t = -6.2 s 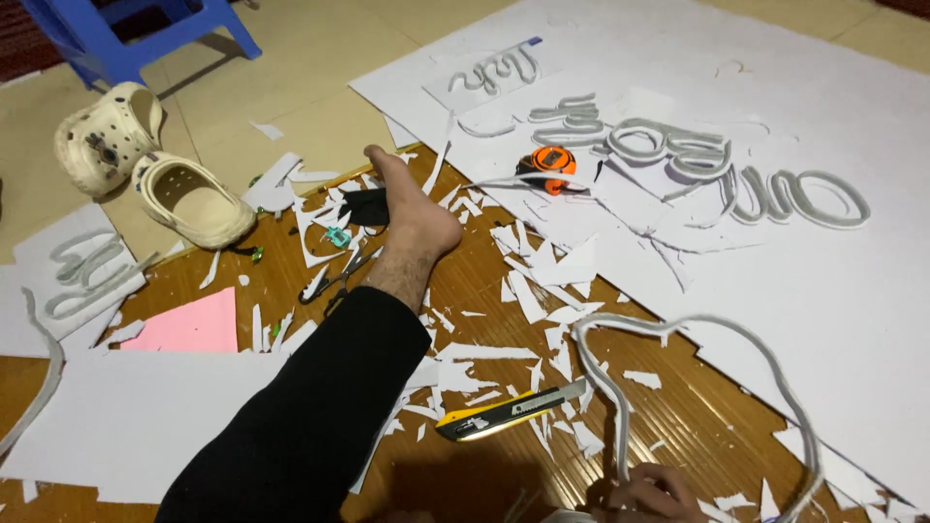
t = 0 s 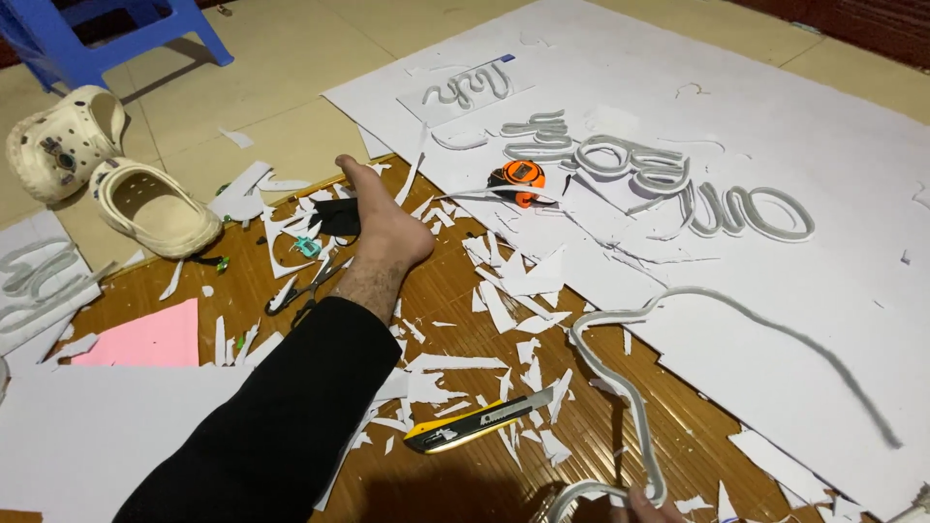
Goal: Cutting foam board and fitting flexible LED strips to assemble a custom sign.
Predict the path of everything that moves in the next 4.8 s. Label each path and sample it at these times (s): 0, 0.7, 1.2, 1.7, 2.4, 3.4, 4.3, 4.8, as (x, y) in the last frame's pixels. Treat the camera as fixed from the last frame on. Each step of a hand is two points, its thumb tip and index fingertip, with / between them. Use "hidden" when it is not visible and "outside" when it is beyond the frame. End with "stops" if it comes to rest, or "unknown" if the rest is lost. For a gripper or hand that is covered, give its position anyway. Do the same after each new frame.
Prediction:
green-handled scissors: hidden (525, 479) (476, 433) (449, 414) (499, 474) (525, 489) (521, 481) (523, 478)
long curved LED strip on foam backing: hidden hidden (572, 307) (561, 318) (668, 448) (670, 464) (668, 468) (669, 459)
left hand: (386, 190)/(344, 176) (379, 181)/(348, 178) (365, 173)/(347, 177) (384, 204)/(344, 177) (347, 178)/(348, 184) (360, 178)/(353, 185) (394, 218)/(349, 166) (395, 231)/(350, 163)

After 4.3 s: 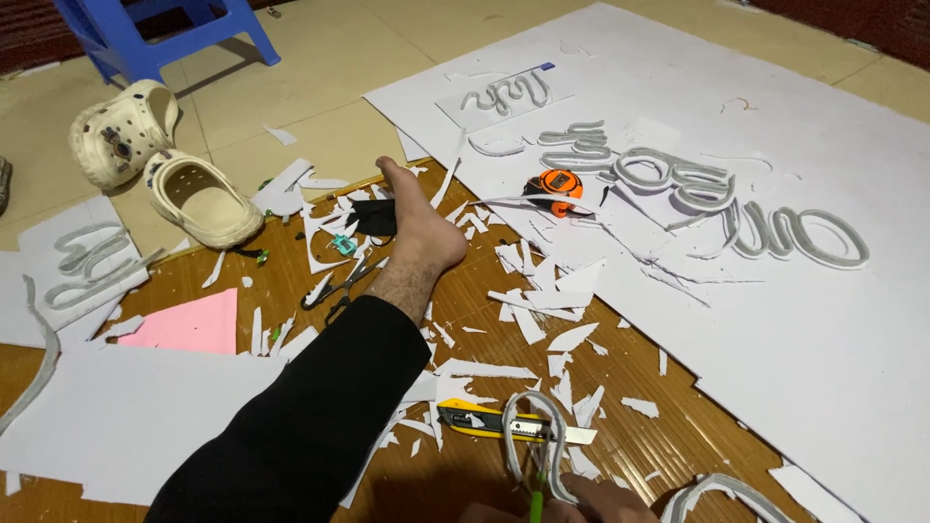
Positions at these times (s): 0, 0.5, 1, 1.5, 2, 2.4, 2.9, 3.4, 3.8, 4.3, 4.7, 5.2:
long curved LED strip on foam backing: (690, 491) (692, 482) (700, 477) (693, 489) (690, 488) (687, 488) (698, 473) (726, 434) (693, 443) (700, 447) (595, 478) (676, 474)
left hand: (425, 219)/(384, 165) (426, 231)/(385, 162) (404, 181)/(385, 179) (379, 177)/(385, 183) (375, 173)/(386, 182) (399, 182)/(390, 182) (381, 168)/(391, 175) (389, 170)/(390, 177) (384, 167)/(388, 174) (408, 178)/(389, 179) (423, 234)/(388, 166) (422, 237)/(390, 160)
right hand: (554, 495)/(560, 484) (563, 490)/(562, 476) (576, 444)/(561, 450) (574, 463)/(557, 474) unknown

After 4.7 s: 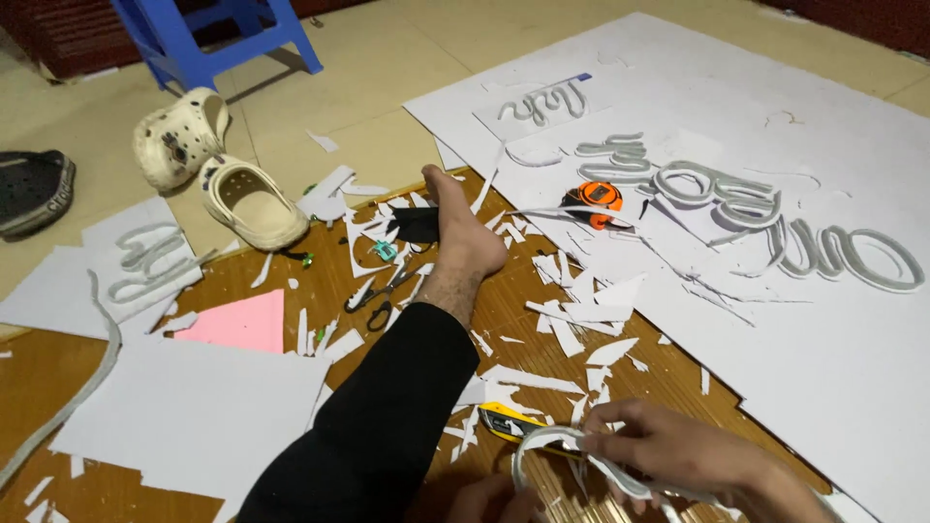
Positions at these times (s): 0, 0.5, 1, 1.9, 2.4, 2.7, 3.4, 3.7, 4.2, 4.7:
green-handled scissors: hidden hidden hidden hidden (523, 483) (513, 475) (581, 474) (595, 485) (605, 489) (611, 481)
long curved LED strip on foam backing: (639, 491) (723, 492) (716, 481) (732, 467) (717, 472) (719, 471) (718, 476) (718, 478) (722, 474) (731, 478)
left hand: (464, 239)/(431, 172) (463, 242)/(433, 167) (485, 214)/(437, 172) (468, 196)/(440, 184) (464, 197)/(430, 188) (435, 181)/(433, 189) (465, 193)/(433, 188) (470, 229)/(429, 178) (468, 241)/(432, 176) (426, 177)/(453, 195)
right hand: (587, 446)/(585, 469) (600, 491)/(615, 503) (575, 515)/(582, 500) (587, 461)/(590, 455) (581, 474)/(583, 466) (583, 479)/(581, 471) (602, 480)/(592, 477) (614, 479)/(598, 476) (618, 477)/(605, 469) (622, 478)/(618, 478)

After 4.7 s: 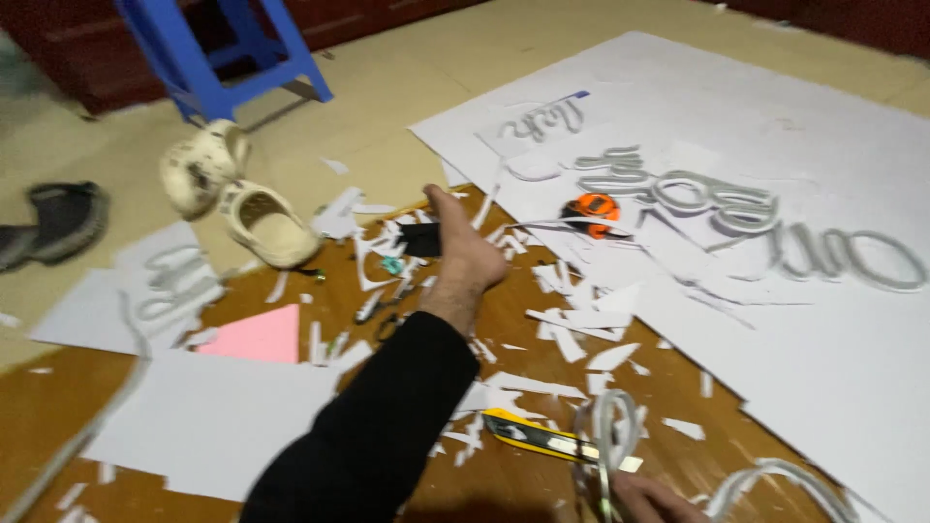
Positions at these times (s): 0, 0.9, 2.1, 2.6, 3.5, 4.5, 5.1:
green-handled scissors: (603, 487) (588, 507) (573, 502) (568, 502) (568, 503) (532, 510) (503, 483)
left hand: (422, 192)/(449, 209) (436, 200)/(436, 207) (453, 199)/(433, 200) (471, 226)/(432, 195) (467, 250)/(434, 186) (469, 246)/(436, 183) (416, 190)/(433, 214)
right hand: (618, 487)/(614, 488) (602, 503)/(592, 501) (593, 513)/(585, 502) (592, 511)/(586, 508) (593, 516)/(588, 509) outside outside

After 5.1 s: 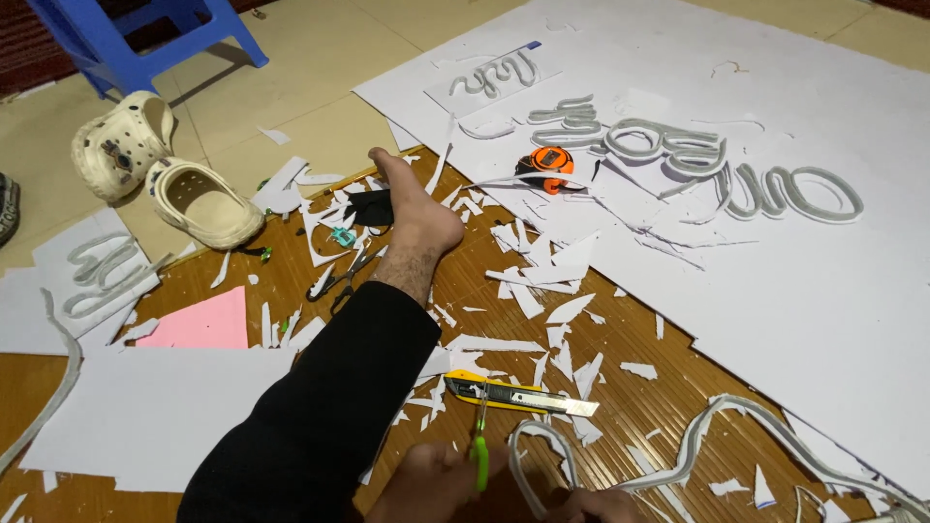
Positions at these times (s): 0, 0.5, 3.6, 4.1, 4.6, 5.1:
long curved LED strip on foam backing: (690, 436) (691, 429) hidden hidden (719, 442) (704, 443)
left hand: (360, 156)/(385, 182) (373, 154)/(393, 170) (430, 217)/(386, 146) (375, 198)/(423, 208) (390, 154)/(394, 164) (396, 155)/(397, 170)
right hand: (573, 493)/(577, 492) (606, 491)/(599, 472) unknown

